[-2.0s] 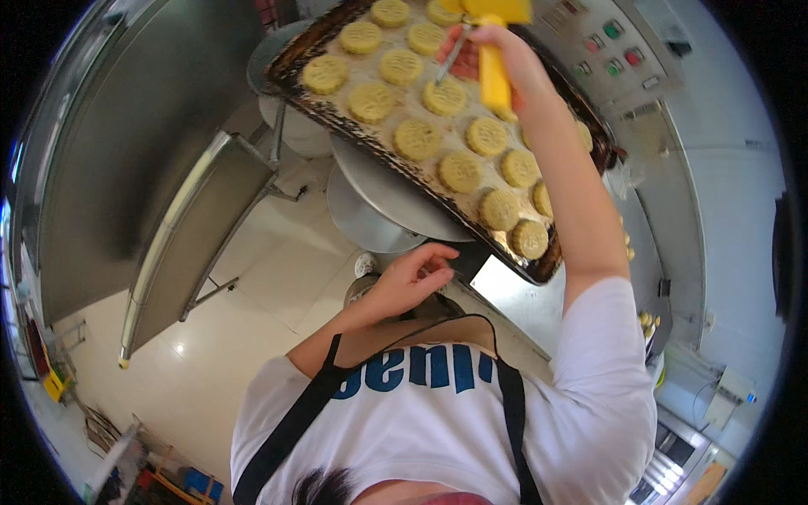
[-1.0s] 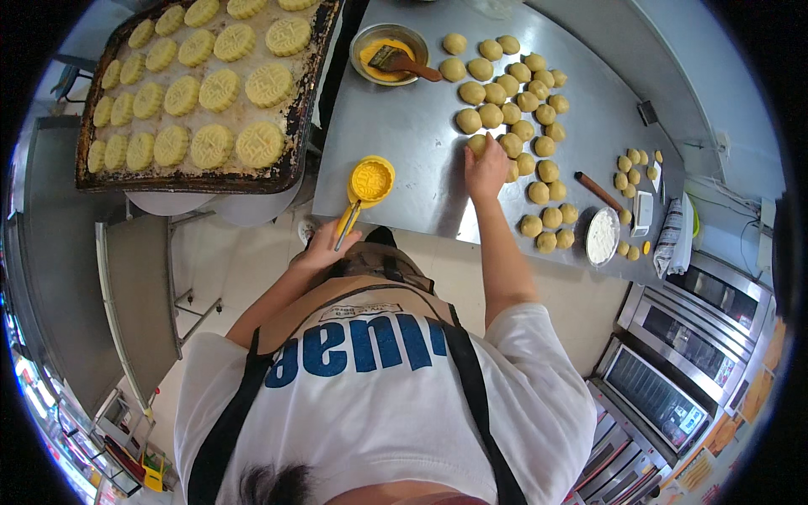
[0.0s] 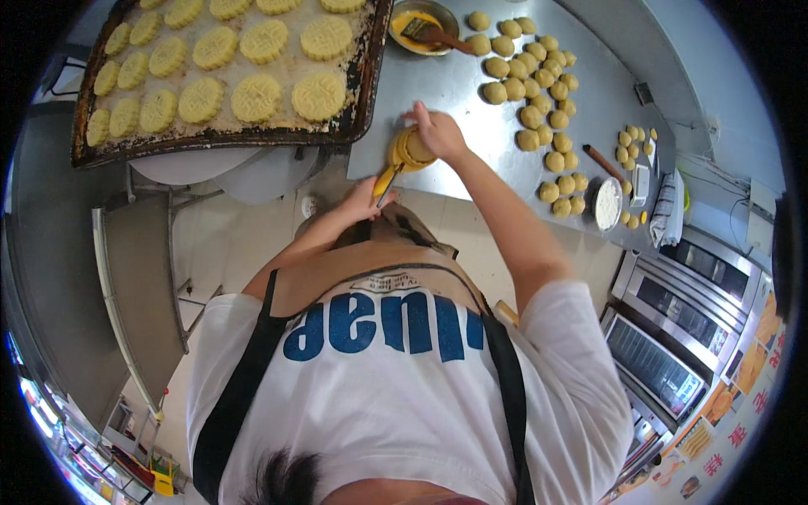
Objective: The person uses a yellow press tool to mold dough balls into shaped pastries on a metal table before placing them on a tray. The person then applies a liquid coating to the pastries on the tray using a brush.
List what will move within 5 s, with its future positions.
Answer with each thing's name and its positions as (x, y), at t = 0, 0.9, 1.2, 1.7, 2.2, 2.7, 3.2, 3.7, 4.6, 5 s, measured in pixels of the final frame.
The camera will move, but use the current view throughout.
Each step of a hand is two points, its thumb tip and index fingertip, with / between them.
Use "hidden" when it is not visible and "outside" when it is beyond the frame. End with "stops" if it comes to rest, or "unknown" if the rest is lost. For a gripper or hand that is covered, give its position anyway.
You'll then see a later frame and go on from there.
yellow pastry press: (407, 155) (401, 159) (398, 164) (386, 175) (406, 158) (513, 90) outside hidden (443, 140) (449, 145)
dough ball: (420, 148) hidden hidden hidden (418, 148) (317, 79) (206, 27) (127, 9) stops
left hand: (397, 195)/(386, 193) (393, 185)/(385, 175) (391, 190)/(381, 180) (392, 195)/(384, 178) (386, 206)/(372, 191) (437, 214)/(450, 167) (238, 228)/(237, 212) (229, 225)/(229, 208) (414, 190)/(395, 179) (392, 96)/(387, 93)
right hand: (412, 117)/(404, 119) (378, 108)/(394, 96) (381, 127)/(389, 118) (372, 143)/(382, 103) (428, 113)/(425, 105) (452, 137)/(443, 99) (141, 6)/(148, 7) outside/(125, 0) (462, 171)/(456, 176) (445, 42)/(456, 37)

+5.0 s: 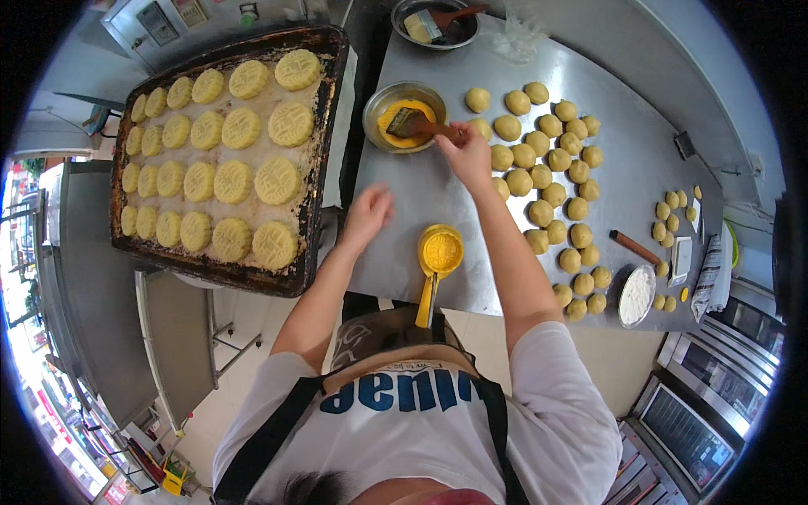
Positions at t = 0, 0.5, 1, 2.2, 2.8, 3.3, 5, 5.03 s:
wooden pastry brush with yellow-stained bristles: (423, 126) (419, 120) (422, 145) (393, 211) (441, 195) (409, 206) (237, 261) (237, 259)
metal bowl of egg wash: (404, 117) (394, 105) (398, 155) (364, 219) (356, 228) (346, 238) hidden hidden
left hand: (388, 200)/(388, 194) (369, 130)/(378, 134) (381, 175)/(390, 179) (381, 213)/(387, 217) (376, 212)/(384, 218) (374, 210)/(375, 208) (244, 311)/(246, 311) (240, 301)/(243, 298)
right hand: (437, 136)/(452, 126) (438, 117)/(444, 116) (428, 141)/(433, 135) (432, 186)/(431, 170) (478, 173)/(475, 168) (439, 174)/(442, 167) (324, 226)/(334, 215) (321, 227)/(331, 216)

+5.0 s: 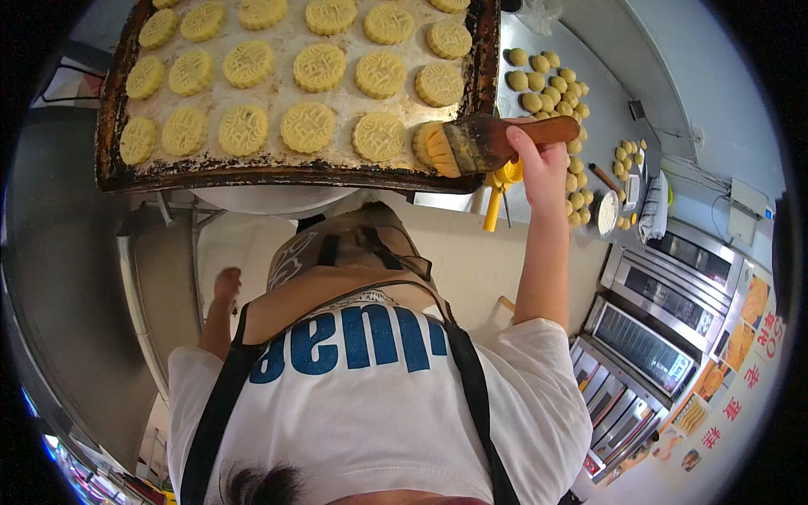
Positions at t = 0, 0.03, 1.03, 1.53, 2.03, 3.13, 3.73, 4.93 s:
wooden pastry brush with yellow-stained bristles: (492, 141) (488, 141) (491, 135) (468, 106) (471, 95) outside outside (387, 21)
left hand: (239, 272)/(238, 273) (234, 260)/(235, 258) (254, 247)/(253, 249) (254, 256)/(256, 261) (258, 261)/(254, 254) (260, 259)/(256, 244) (261, 252)/(257, 239) (261, 258)/(260, 248)
right hand: (510, 128)/(505, 121) (505, 128)/(501, 122) (487, 148)/(486, 126) (472, 114)/(466, 96) (473, 94)/(464, 73) outside outside (405, 26)/(390, 14)

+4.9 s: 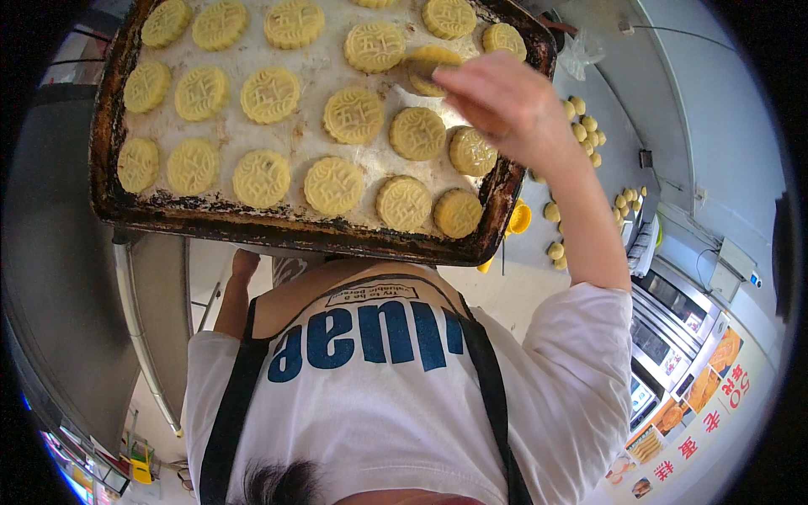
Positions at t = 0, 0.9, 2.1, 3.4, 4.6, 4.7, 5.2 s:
wooden pastry brush with yellow-stained bristles: (448, 86) (435, 188) (501, 239) (337, 258) (422, 25) (369, 39) (347, 72)
right hand: (465, 95)/(455, 82) (441, 189)/(434, 173) (508, 231)/(510, 221) (351, 260)/(322, 248) (409, 39)/(398, 19) (392, 64)/(364, 46) (381, 79)/(354, 58)

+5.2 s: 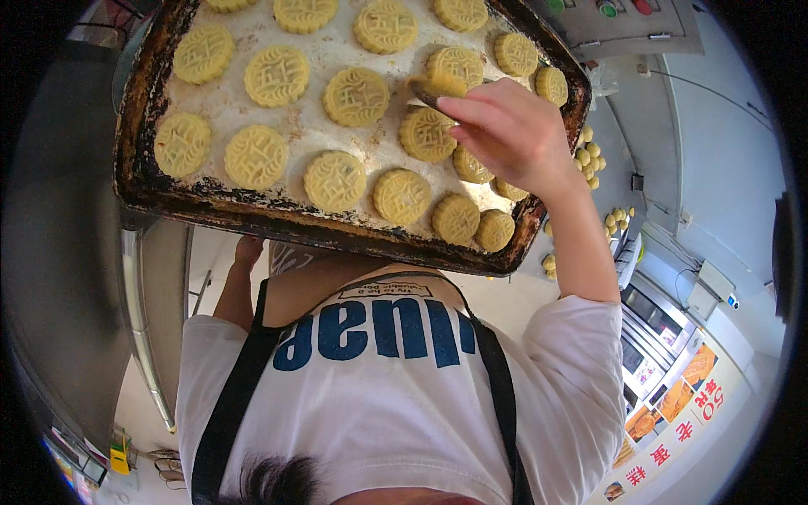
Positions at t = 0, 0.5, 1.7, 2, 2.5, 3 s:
wooden pastry brush with yellow-stained bristles: (444, 101) (495, 5) outside (412, 37) (398, 65) (397, 97)
right hand: (471, 114)/(459, 92) outside outside (413, 29)/(398, 11) (411, 54)/(394, 36) (385, 91)/(377, 71)

